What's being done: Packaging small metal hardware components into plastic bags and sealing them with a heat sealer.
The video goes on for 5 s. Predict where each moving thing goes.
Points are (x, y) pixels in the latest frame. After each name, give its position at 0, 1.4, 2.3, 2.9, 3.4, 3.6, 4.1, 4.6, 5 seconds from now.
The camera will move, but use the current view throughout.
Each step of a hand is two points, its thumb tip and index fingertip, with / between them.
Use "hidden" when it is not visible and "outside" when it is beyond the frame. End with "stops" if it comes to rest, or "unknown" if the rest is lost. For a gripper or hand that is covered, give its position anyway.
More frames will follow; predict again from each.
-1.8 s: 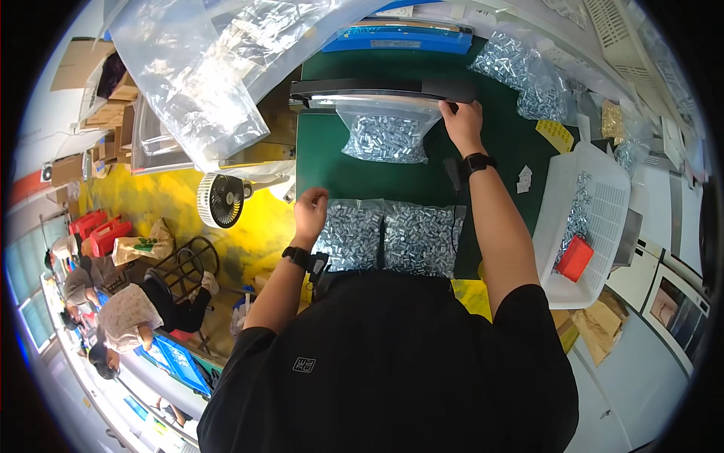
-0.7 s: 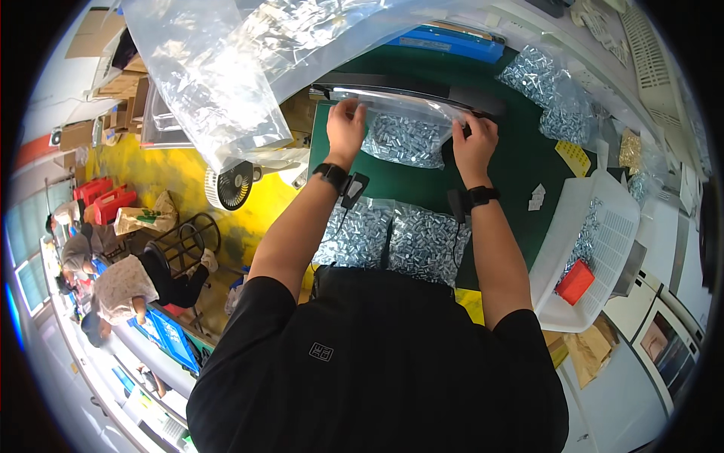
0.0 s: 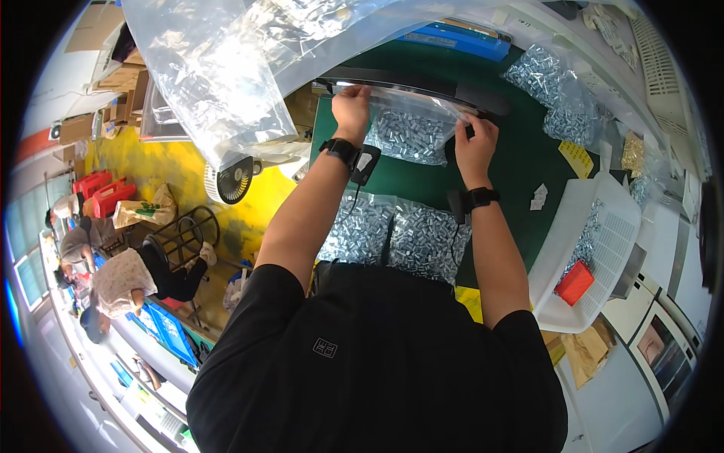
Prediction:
clear bag of metal parts: (408, 134) (409, 130) (441, 181) (445, 185) (443, 178) stops
clear bag of metal parts: (572, 117) (572, 117) (572, 117) (572, 117) (572, 117) (572, 117) (572, 117) (566, 116) (523, 169)
left hand: (369, 87)/(366, 90) (397, 145)/(378, 125) (418, 183)/(403, 186) (418, 188)/(405, 183) (407, 194)/(398, 194) (402, 199)/(395, 199) (377, 207)/(371, 207) (365, 212)/(361, 211) (372, 223)/(368, 221)
right hand: (457, 123)/(464, 115) (422, 147)/(433, 134) (469, 183)/(477, 191) (429, 200)/(444, 169) (433, 200)/(441, 168) (437, 211)/(442, 181) (579, 126)/(585, 124) (576, 118)/(579, 124) (543, 159)/(547, 174)

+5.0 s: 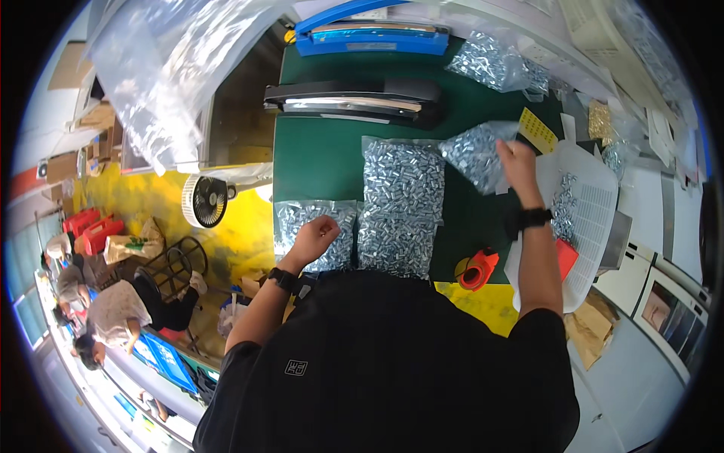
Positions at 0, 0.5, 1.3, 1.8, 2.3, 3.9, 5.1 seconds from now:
clear bag of metal parts: (480, 155) (351, 168) (328, 158) (327, 147) (350, 138) (356, 143) (356, 143)
left hand: (336, 230)/(333, 228) (325, 208)/(324, 206) (322, 153)/(304, 138) (278, 146)/(286, 138) (303, 139)/(308, 132) (304, 136)/(313, 138) (312, 122)/(317, 127)
right hand: (496, 140)/(504, 155) (361, 159)/(374, 178) (359, 164)/(369, 175) (373, 140)/(366, 135) (398, 131)/(389, 127) (399, 119)/(390, 124) (402, 120)/(399, 126)

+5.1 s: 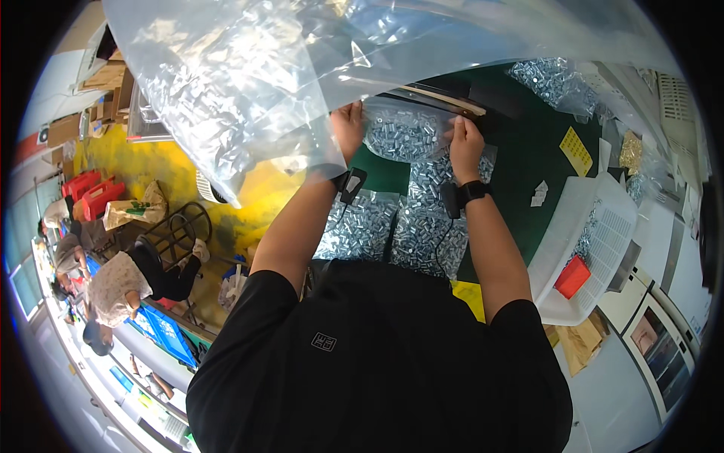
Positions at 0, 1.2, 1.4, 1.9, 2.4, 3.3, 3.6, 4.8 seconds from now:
clear bag of metal parts: (403, 131) (406, 126) (405, 124) (401, 122) (427, 129) stops
black heat sealer: (430, 95) (430, 95) (430, 95) (410, 82) (410, 89) (408, 81) hidden hidden
left hand: (359, 102)/(361, 107) (364, 76)/(359, 84) (359, 74)/(354, 84) (345, 78)/(346, 81) (431, 57)/(417, 53) (416, 45)/(395, 44) (425, 48)/(406, 45) (435, 50)/(412, 47)
right hand: (458, 117)/(451, 122) (466, 98)/(470, 95) (466, 94)/(473, 93) (467, 101)/(471, 94) (473, 114)/(477, 81) (460, 184)/(470, 165) (458, 189)/(473, 167) (460, 190)/(474, 166)

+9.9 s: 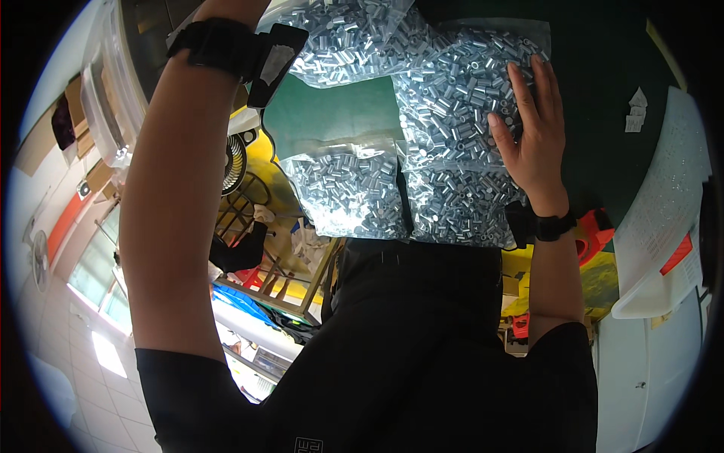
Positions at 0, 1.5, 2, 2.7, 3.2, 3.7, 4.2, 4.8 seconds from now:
clear bag of metal parts: (345, 39) (345, 39) (345, 39) (348, 28) (341, 30) (370, 26) (357, 92) (350, 79)
left hand: outside (284, 92)/(284, 92) (329, 142)/(330, 139) (344, 124)/(347, 119) (322, 74)/(318, 67) (352, 60)/(327, 29) (305, 92)/(314, 110) (296, 103)/(298, 117)

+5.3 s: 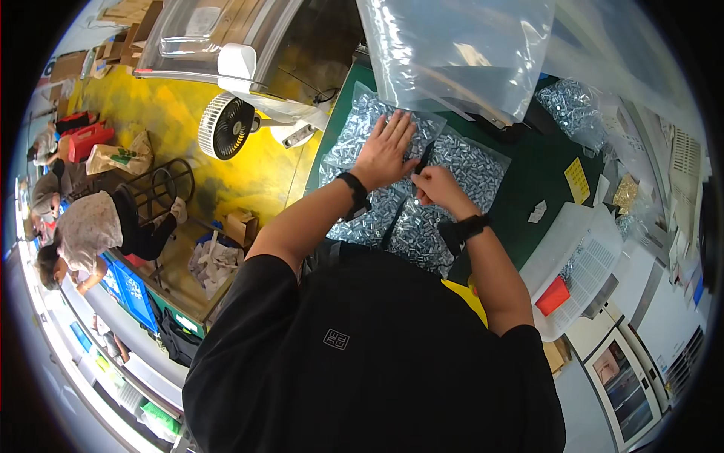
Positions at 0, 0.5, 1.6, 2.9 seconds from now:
orange tape dispenser: (499, 285) (499, 285) (499, 293) (570, 200)
left hand: (416, 157)/(413, 123) (418, 152)/(417, 114) (413, 162)/(419, 134) (251, 263)/(250, 263)
right hand: (414, 175)/(419, 186) (452, 216)/(452, 219) (498, 279)/(502, 280) (544, 181)/(540, 182)

